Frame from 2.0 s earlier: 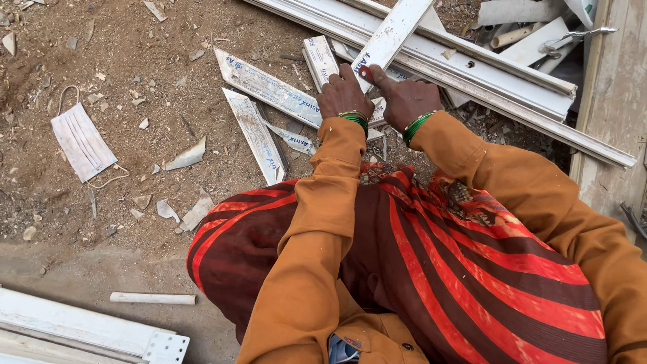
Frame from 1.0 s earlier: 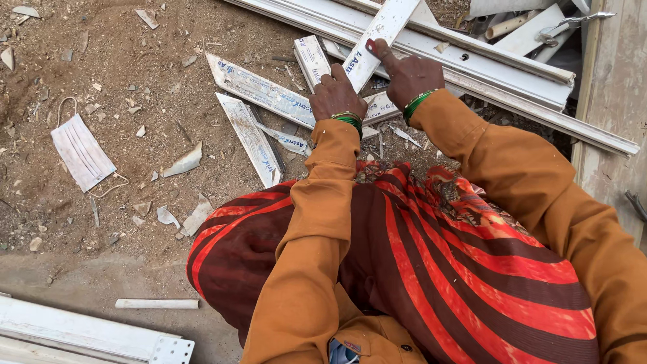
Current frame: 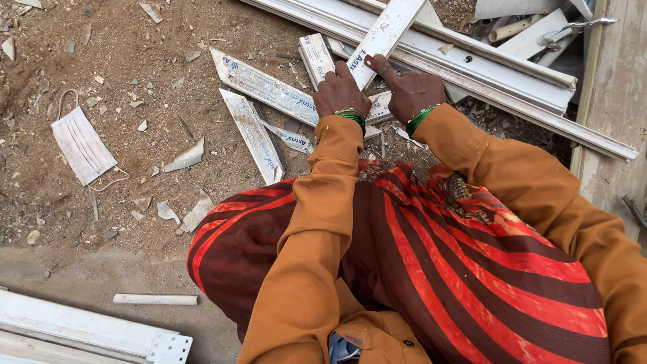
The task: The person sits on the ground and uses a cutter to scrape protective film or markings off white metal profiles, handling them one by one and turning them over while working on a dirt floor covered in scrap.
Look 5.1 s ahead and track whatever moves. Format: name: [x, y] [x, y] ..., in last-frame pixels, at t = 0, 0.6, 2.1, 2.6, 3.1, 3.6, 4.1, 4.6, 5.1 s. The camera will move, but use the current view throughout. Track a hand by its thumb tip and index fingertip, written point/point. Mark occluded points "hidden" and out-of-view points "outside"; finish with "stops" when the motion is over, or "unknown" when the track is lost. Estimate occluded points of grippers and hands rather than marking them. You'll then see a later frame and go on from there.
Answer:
white mitred profile strip: [384, 35] [385, 37] [383, 36] [388, 35] [389, 33] [390, 34] [399, 35] [407, 31] [401, 33]
red flat scraper blade: [370, 62] [373, 52] [371, 37] [367, 42] [430, 3] outside [401, 34] [382, 91] [382, 89]
left hand: [358, 94]/[340, 75] [359, 94]/[340, 76] [358, 95]/[335, 79] [356, 96]/[335, 81] [353, 100]/[339, 80] [352, 107]/[336, 79] [359, 92]/[343, 78] [365, 86]/[361, 81] [366, 85]/[362, 88]
right hand: [397, 92]/[372, 57] [394, 90]/[372, 55] [383, 72]/[372, 33] [387, 75]/[374, 39] [436, 49]/outside [435, 23]/outside [411, 68]/[409, 28] [392, 94]/[398, 116] [390, 93]/[391, 99]

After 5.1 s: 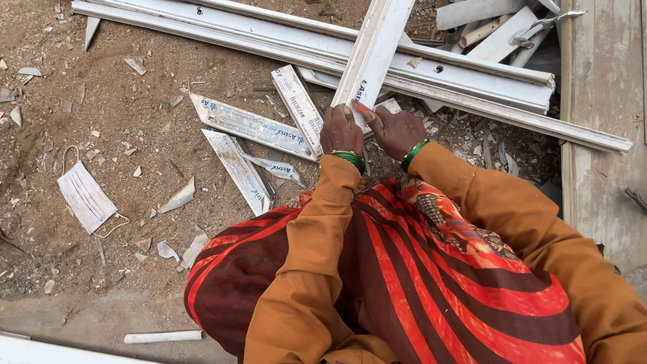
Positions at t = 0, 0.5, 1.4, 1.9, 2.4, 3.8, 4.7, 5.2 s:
red flat scraper blade: [363, 110] [355, 106] [356, 106] [354, 111] [352, 103] [365, 76] [355, 83] [360, 82]
left hand: [346, 108]/[344, 110] [340, 104]/[342, 110] [342, 110]/[339, 109] [345, 111]/[340, 106] stops
right hand: [369, 114]/[374, 117] [359, 114]/[370, 116] [359, 111]/[369, 114] [357, 114]/[367, 118] [358, 107]/[367, 113] [367, 81]/[383, 101] [360, 88]/[375, 98] [362, 87]/[377, 101]

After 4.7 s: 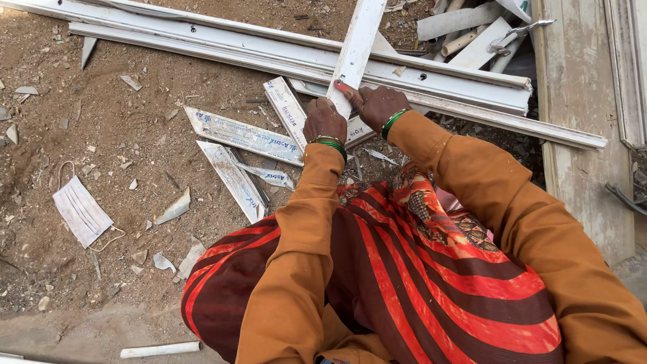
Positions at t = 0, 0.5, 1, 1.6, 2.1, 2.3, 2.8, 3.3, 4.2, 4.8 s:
white mitred profile strip: [357, 51] [357, 54] [356, 54] [353, 50] [356, 55] [359, 67] [348, 68] [351, 68] [355, 62] [347, 64]
red flat scraper blade: [343, 88] [347, 86] [346, 87] [337, 97] [352, 93] [365, 73] [394, 82] hidden hidden [389, 116]
left hand: [330, 104]/[326, 105] [331, 107]/[328, 107] [331, 105]/[328, 105] [333, 105]/[326, 103] [333, 106]/[330, 107] [335, 107]/[332, 108] [331, 87]/[318, 100] [352, 119]/[327, 82] [354, 117]/[328, 77] [348, 112]/[332, 72]
right hand: [347, 92]/[364, 102] [349, 91]/[365, 105] [348, 91]/[364, 103] [342, 103]/[355, 111] [355, 97]/[374, 110] [365, 77]/[383, 98] [393, 88]/[405, 103] [358, 91]/[349, 76] [356, 80]/[350, 82] [406, 143]/[416, 139]

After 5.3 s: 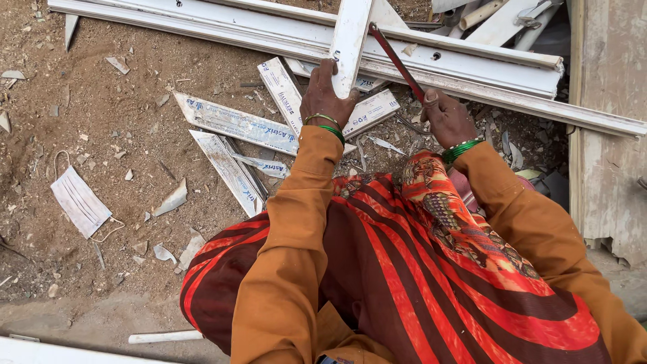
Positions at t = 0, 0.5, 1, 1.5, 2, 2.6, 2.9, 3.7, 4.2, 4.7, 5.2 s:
white mitred profile strip: [350, 42] [350, 50] [355, 38] [357, 35] [358, 36] [365, 19] [360, 19] [358, 18] [355, 17] [355, 23] [357, 22]
red flat scraper blade: [397, 63] [396, 35] [379, 66] [381, 69] [349, 75] [360, 80] [355, 74] [349, 77] stops
right hand: [427, 90]/[424, 113] [418, 76]/[432, 59] [409, 95]/[404, 65] [413, 100]/[410, 73] [399, 90]/[379, 78] [395, 98]/[374, 78] [391, 99]/[373, 76] [384, 103]/[364, 78] [375, 94]/[357, 72] [378, 101]/[361, 78] [379, 97]/[359, 77]

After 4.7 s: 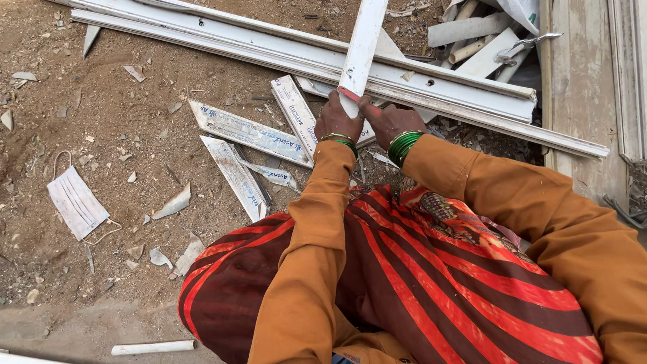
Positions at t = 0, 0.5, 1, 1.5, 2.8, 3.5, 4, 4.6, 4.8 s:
white mitred profile strip: [361, 52] [362, 51] [360, 51] [360, 49] [358, 55] [357, 65] [359, 64] [359, 55] [356, 59]
red flat scraper blade: [350, 95] [352, 95] [349, 92] [348, 87] [351, 71] [357, 57] [361, 56] [346, 77] [347, 69]
right hand: [380, 119]/[364, 98] [380, 116]/[363, 98] [377, 115]/[363, 95] [377, 112]/[361, 91] [379, 94]/[352, 61] [383, 85]/[360, 48] [387, 86]/[366, 48] [377, 104]/[350, 69] [376, 95]/[348, 59]

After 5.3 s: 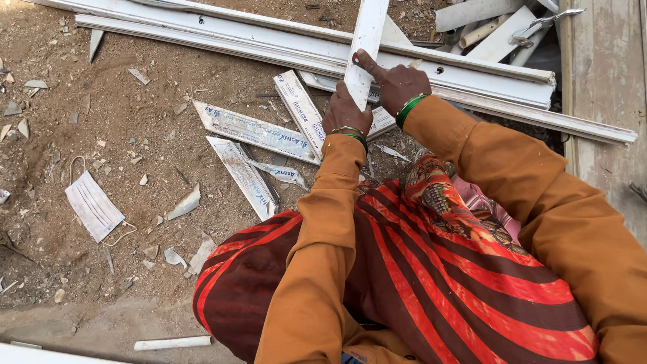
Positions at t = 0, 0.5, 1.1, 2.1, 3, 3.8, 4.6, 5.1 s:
red flat scraper blade: [357, 60] [355, 63] [357, 66] [361, 70] [379, 72] [370, 65] [372, 64] [366, 77]
right hand: [390, 88]/[360, 51] [389, 91]/[358, 55] [388, 94]/[358, 58] [393, 94]/[362, 62] [406, 102]/[379, 65] [391, 91]/[375, 56] [399, 91]/[374, 56] [400, 104]/[370, 70]

